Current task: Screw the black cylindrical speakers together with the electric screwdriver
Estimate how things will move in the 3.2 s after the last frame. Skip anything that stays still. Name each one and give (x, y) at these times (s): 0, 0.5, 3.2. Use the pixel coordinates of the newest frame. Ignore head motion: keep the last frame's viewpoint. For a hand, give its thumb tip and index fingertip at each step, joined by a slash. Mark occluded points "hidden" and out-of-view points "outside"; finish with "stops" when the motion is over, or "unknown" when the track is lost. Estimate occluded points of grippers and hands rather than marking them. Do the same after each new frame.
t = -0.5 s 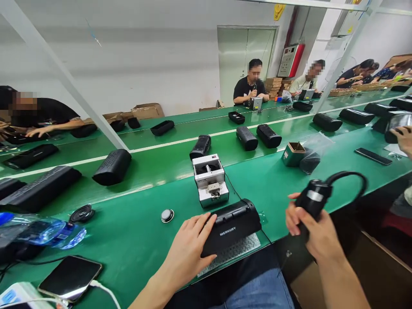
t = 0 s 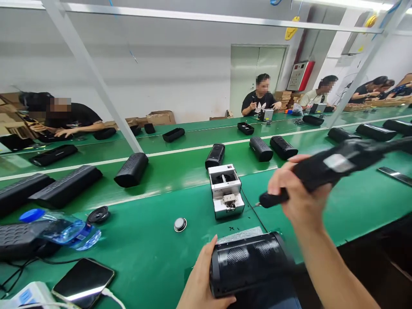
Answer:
black electric screwdriver: (315, 172) (249, 160) (247, 164)
left hand: (223, 300)/(214, 237) (231, 300)/(214, 238) (230, 297)/(214, 243)
right hand: (282, 170)/(289, 162) (227, 163)/(237, 160) (228, 167)/(238, 164)

